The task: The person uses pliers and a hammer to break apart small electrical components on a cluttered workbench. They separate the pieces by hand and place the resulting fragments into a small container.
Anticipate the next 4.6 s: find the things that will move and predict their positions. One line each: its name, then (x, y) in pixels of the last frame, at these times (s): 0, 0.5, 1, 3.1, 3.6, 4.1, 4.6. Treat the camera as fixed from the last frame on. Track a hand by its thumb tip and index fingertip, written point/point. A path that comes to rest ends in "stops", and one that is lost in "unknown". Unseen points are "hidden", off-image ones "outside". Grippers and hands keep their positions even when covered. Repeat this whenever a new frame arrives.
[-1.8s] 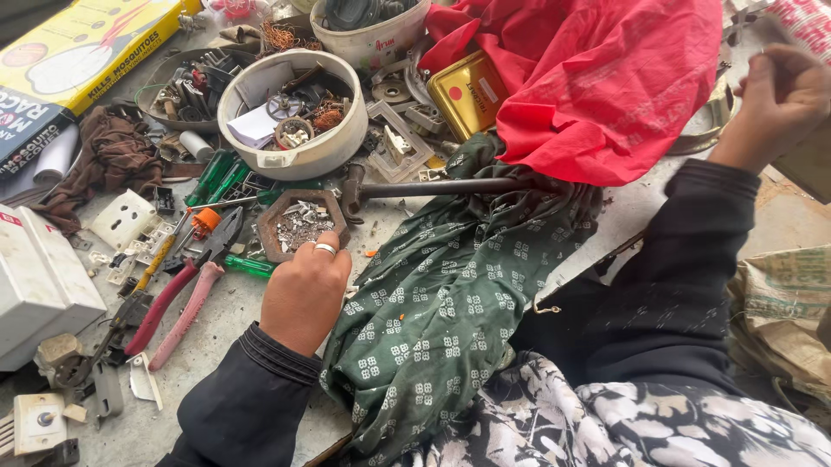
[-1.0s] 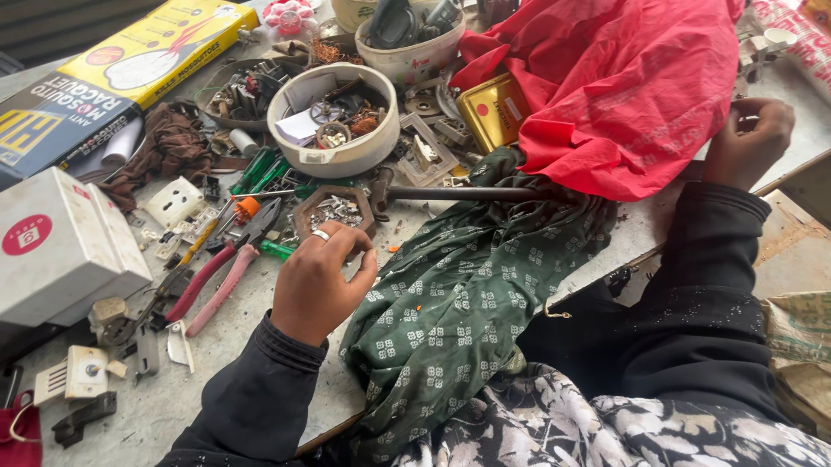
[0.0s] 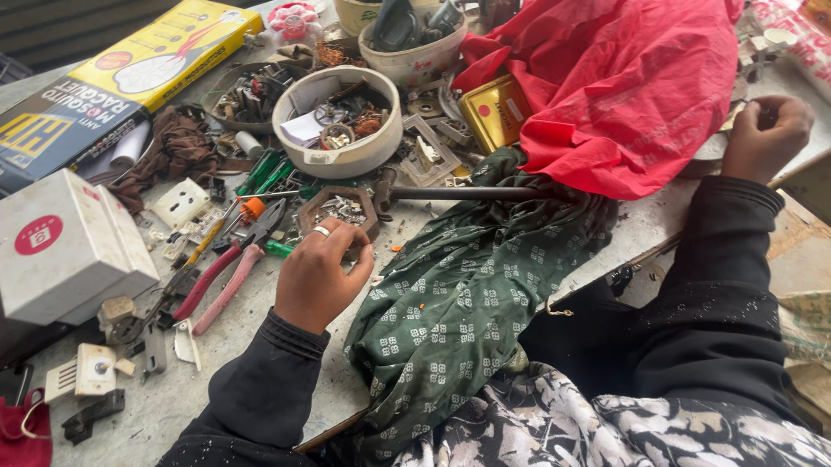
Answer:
left hand: (367, 248)/(361, 245) (365, 245)/(359, 242) (350, 230)/(354, 226) (342, 219)/(342, 202) (344, 222)/(339, 202) (338, 220)/(336, 215) (339, 247)/(337, 243)
right hand: (756, 86)/(758, 75) (776, 58)/(781, 40) unknown

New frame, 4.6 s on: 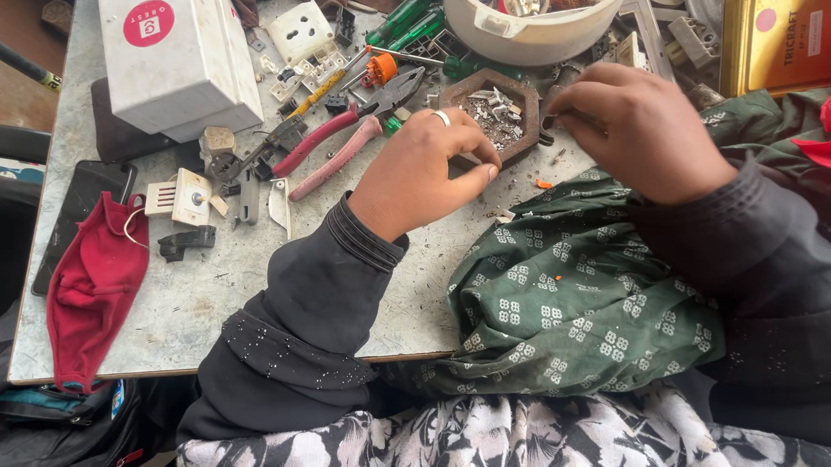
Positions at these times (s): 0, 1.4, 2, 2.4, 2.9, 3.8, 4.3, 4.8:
hammer with dark metal handle: (548, 127) (608, 69) (566, 102) (549, 97) (572, 67) (694, 134) stops
left hand: (491, 165)/(490, 158) (532, 180)/(472, 40) (530, 190)/(460, 37) (527, 179)/(466, 43) (501, 138)/(480, 58) (497, 126)/(496, 114) (480, 133)/(485, 113) (492, 122)/(484, 117)
right hand: (566, 124)/(556, 112) (604, 102)/(621, 65) (561, 119)/(570, 56) (544, 122)/(549, 90) (565, 103)/(571, 52) (516, 139)/(522, 117) (524, 141)/(513, 123) (511, 140)/(510, 121)

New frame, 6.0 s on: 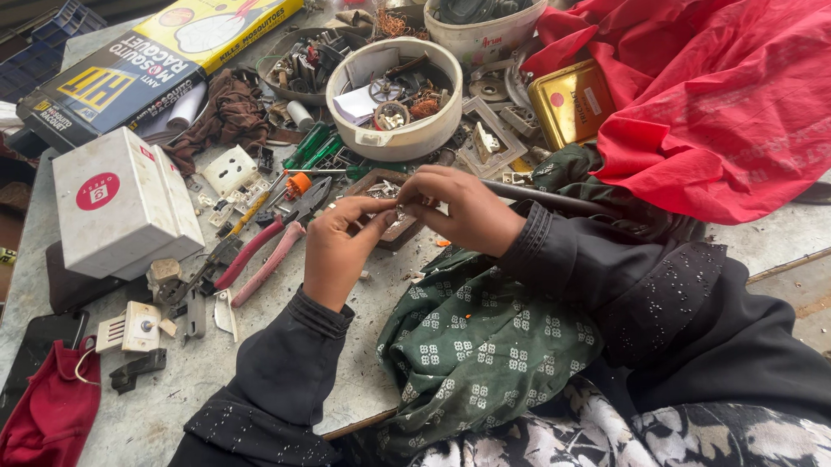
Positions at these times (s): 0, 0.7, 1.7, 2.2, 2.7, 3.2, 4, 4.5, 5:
hammer with dark metal handle: (519, 193) (432, 185) (398, 184) (392, 210) (394, 190) (427, 180) (512, 202) stops
left hand: (388, 217)/(390, 205) (413, 245)/(369, 178) (414, 246)/(369, 171) (418, 247)/(364, 169) (419, 249)/(359, 167) (391, 225)/(394, 211) (387, 220)/(382, 210) (395, 222)/(392, 216) (393, 219)/(386, 221)
right hand: (413, 211)/(407, 197) (456, 189)/(441, 161) (413, 202)/(392, 174) (415, 217)/(390, 188) (414, 210)/(378, 177) (448, 186)/(430, 160) (405, 232)/(398, 209) (409, 231)/(409, 218) (409, 240)/(405, 227)

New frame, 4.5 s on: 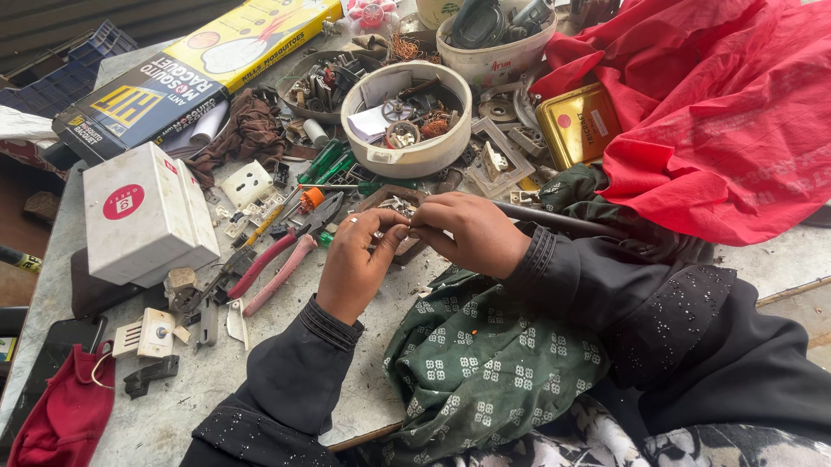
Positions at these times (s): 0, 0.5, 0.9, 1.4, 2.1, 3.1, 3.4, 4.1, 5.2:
left hand: (404, 229)/(402, 224) (403, 227)/(396, 229) (405, 229)/(401, 232) (401, 227)/(394, 241) (405, 229)/(397, 236) (407, 232)/(400, 226) (406, 235)/(400, 228) stops

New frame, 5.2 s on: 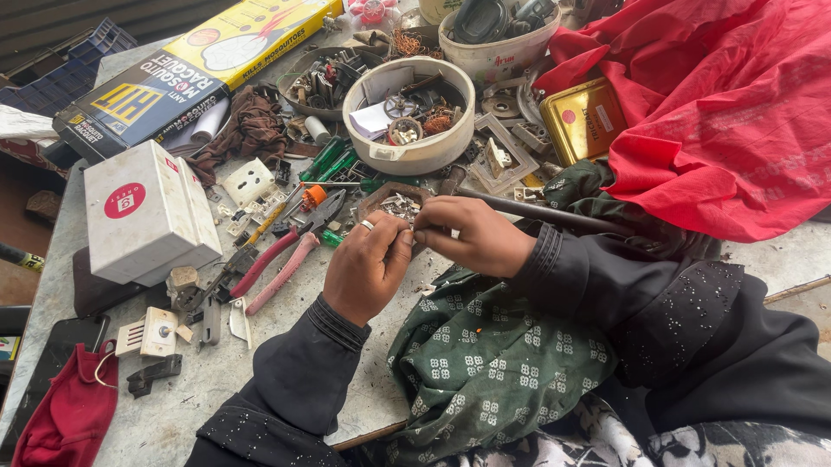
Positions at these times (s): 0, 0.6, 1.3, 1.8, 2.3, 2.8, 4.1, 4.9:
left hand: (407, 233)/(404, 232) (413, 236)/(410, 225) (409, 230)/(405, 222) (410, 229)/(406, 222) (409, 231)/(408, 221) (405, 229)/(400, 234) (407, 226)/(412, 244) (402, 230)/(411, 248)
right hand: (420, 240)/(418, 230) (428, 224)/(428, 236) (420, 229)/(418, 228) (418, 233)/(422, 222) (422, 225)/(418, 231) (424, 244)/(421, 231) stops

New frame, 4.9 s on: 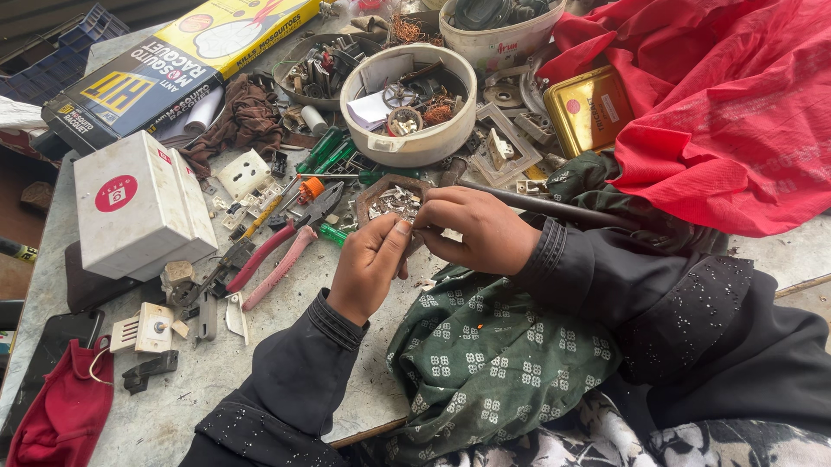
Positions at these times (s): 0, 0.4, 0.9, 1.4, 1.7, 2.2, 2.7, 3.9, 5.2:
left hand: (404, 225)/(413, 244) (412, 229)/(404, 233) (411, 225)/(405, 227) (406, 224)/(402, 227) (410, 227)/(402, 224) (406, 222)/(401, 223) (407, 231)/(408, 223) (392, 221)/(391, 208) (383, 209)/(380, 199)
right hand: (426, 240)/(422, 226) (428, 244)/(427, 230) (425, 236)/(428, 223) (423, 235)/(415, 220) (422, 235)/(416, 220) (424, 239)/(418, 225) (429, 229)/(423, 214) (485, 223)/(489, 207) outside

